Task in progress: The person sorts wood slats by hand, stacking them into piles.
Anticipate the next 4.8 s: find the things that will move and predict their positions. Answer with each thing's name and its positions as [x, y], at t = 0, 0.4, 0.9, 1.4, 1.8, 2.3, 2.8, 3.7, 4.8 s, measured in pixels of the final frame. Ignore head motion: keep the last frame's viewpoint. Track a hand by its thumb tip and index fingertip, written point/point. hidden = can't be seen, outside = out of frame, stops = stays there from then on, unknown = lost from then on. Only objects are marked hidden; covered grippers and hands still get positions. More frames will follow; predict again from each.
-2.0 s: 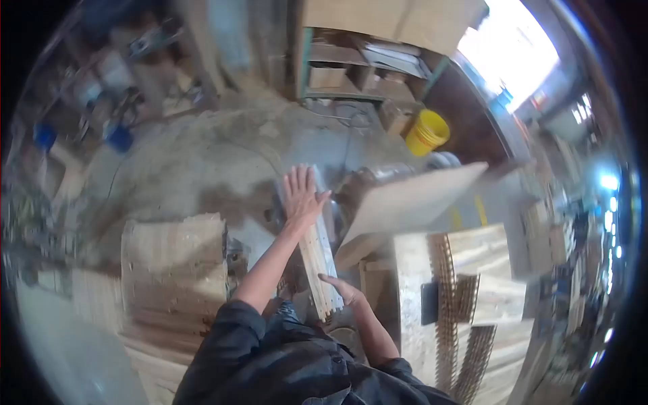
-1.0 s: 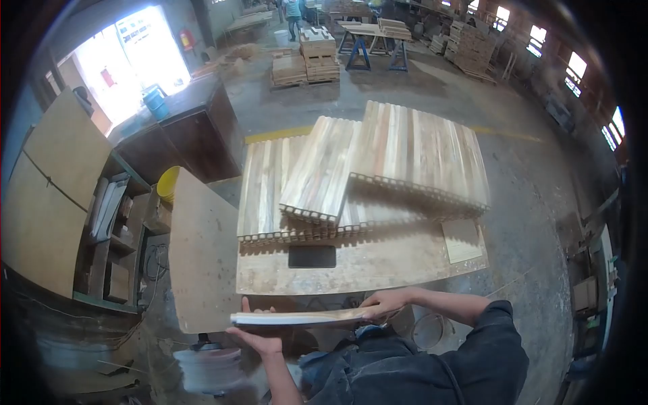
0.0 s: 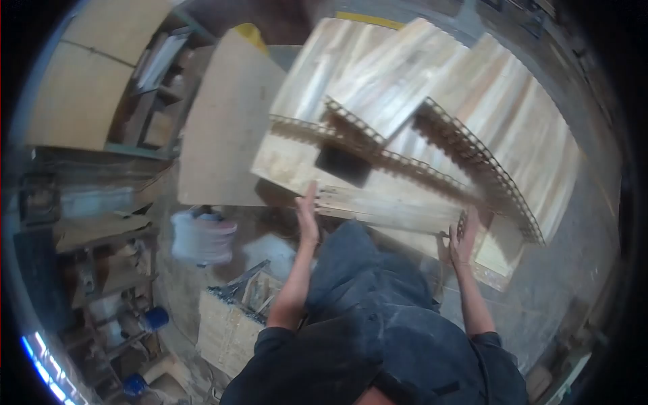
bundle of wood slats: [387, 210] [398, 210] [395, 210] [396, 211] [407, 214] [401, 203] [333, 36] [372, 47] [372, 49]
left hand: [296, 198]/[310, 184] [297, 194]/[312, 180] [297, 193]/[311, 182] [329, 197]/[326, 183] [400, 231]/[415, 207] [376, 231]/[383, 195] [331, 30]/[330, 28] [373, 40]/[373, 47] [360, 44]/[356, 45]
right hand: [446, 221]/[462, 203] [465, 225]/[474, 213] [467, 224]/[471, 212] [467, 226]/[472, 216] [481, 235]/[482, 229] [476, 227]/[484, 224] [467, 222]/[480, 219] stops

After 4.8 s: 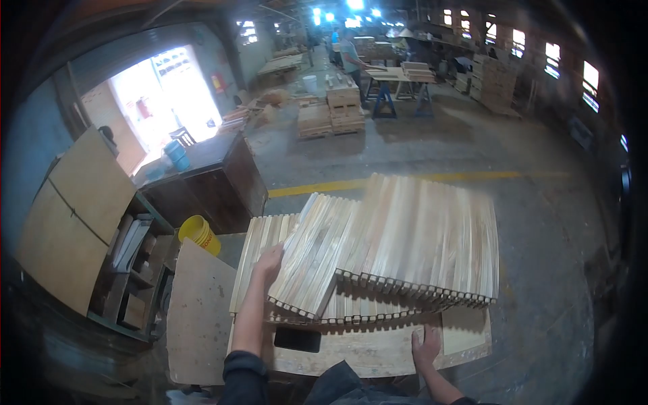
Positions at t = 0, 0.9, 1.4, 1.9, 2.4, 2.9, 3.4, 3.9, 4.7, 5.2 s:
left hand: [279, 243]/[278, 243] outside outside outside outside outside outside outside outside outside
right hand: [415, 335]/[427, 326] outside outside outside outside outside outside outside outside outside

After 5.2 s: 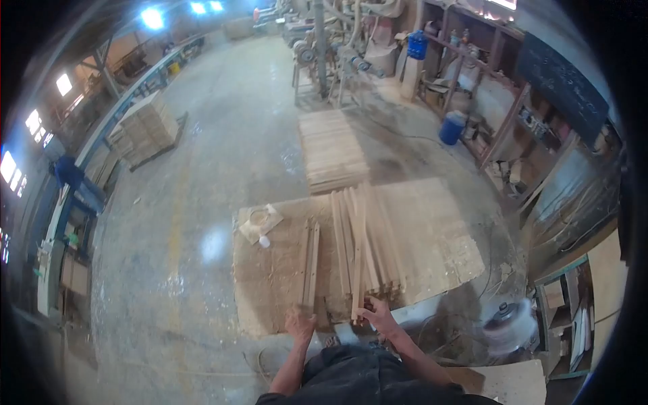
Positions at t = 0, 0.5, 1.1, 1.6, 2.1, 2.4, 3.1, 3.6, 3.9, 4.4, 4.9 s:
bundle of wood slats: [309, 266] [316, 272] [315, 264] [287, 251] [280, 257] [312, 267] [436, 280] [529, 333] [532, 343] [515, 336] [506, 344]
left hand: [314, 316]/[297, 308] [319, 313]/[301, 308] [325, 278]/[308, 257] [304, 273]/[270, 254] [303, 284]/[277, 266] [319, 281]/[304, 272] [441, 303]/[426, 291] [507, 348]/[507, 323] [378, 349]/[376, 346] [304, 365]/[304, 366] [372, 331]/[372, 331]
right hand: [358, 309]/[356, 302] [331, 324]/[329, 313] [370, 332]/[372, 326] [395, 348]/[400, 344] [366, 358]/[367, 351] [377, 373]/[375, 368] [422, 341]/[425, 328] [502, 353]/[495, 350] [516, 355]/[509, 350] [492, 353]/[489, 349] [487, 358]/[480, 351]

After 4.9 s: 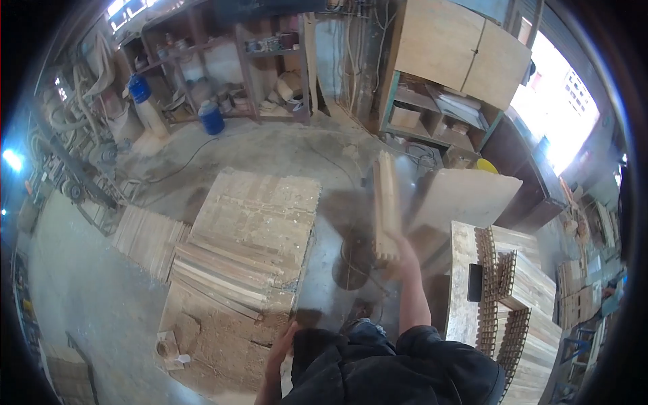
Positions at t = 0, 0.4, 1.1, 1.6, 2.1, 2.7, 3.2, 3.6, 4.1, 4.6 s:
bundle of wood slats: [387, 208] [403, 210] [457, 171] [409, 178] [398, 191] [402, 195] [404, 207] [400, 191] [399, 204] [394, 178]
left hand: [293, 324]/[298, 321] [376, 233]/[377, 241] [432, 191]/[430, 155] [401, 193]/[399, 171] [393, 198]/[402, 206] [420, 201]/[411, 183] [423, 198]/[410, 178] [417, 182]/[406, 164] [417, 200]/[406, 181] [414, 172]/[397, 155]
right hand: [390, 231]/[380, 234] [406, 239]/[392, 243] [477, 186]/[442, 192] [406, 204]/[415, 190] [397, 234]/[415, 214] [417, 217]/[397, 220] [417, 233]/[396, 235] [407, 221]/[393, 225] [406, 240]/[392, 245] [406, 210]/[393, 214]

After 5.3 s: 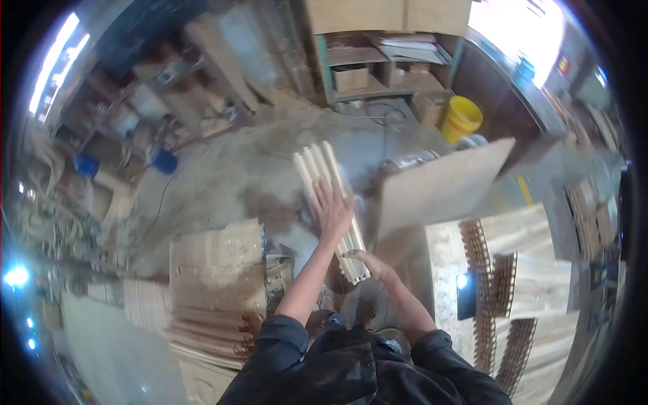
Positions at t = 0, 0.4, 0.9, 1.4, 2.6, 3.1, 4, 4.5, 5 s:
bundle of wood slats: [332, 213] [342, 233] [345, 253] [345, 261] [344, 242] [346, 246] [333, 230] [358, 266] [472, 222]
left hand: [356, 198]/[334, 180] [365, 230]/[343, 209] [369, 253]/[348, 232] [370, 259]/[349, 238] [374, 234]/[360, 207] [379, 240]/[362, 212] [358, 213]/[332, 192] [365, 309]/[385, 269] [471, 257]/[472, 210]
right hand: [353, 255]/[344, 258] [360, 285]/[351, 288] [361, 304]/[351, 307] [361, 309]/[351, 307] [368, 281]/[344, 288] [369, 285]/[347, 289] [353, 261]/[333, 273] [387, 295]/[362, 308] [461, 319]/[428, 314]

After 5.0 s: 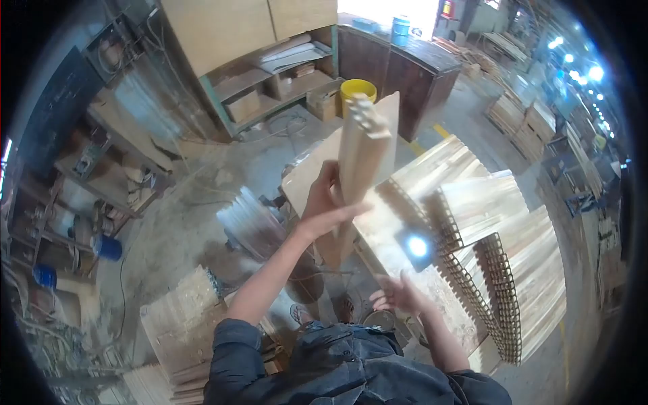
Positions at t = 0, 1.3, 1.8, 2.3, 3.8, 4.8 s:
bundle of wood slats: [352, 177] [259, 247] [253, 238] [251, 236] [263, 238] [274, 252]
left hand: [367, 207]/[348, 167] [270, 237]/[249, 223] [258, 215]/[237, 205] [260, 214]/[235, 205] [281, 219]/[253, 203] [292, 237]/[264, 221]
right hand: [406, 268]/[375, 278] [285, 279]/[286, 281] [271, 260]/[279, 268] [275, 254]/[285, 263] [289, 253]/[282, 276] [303, 267]/[293, 289]

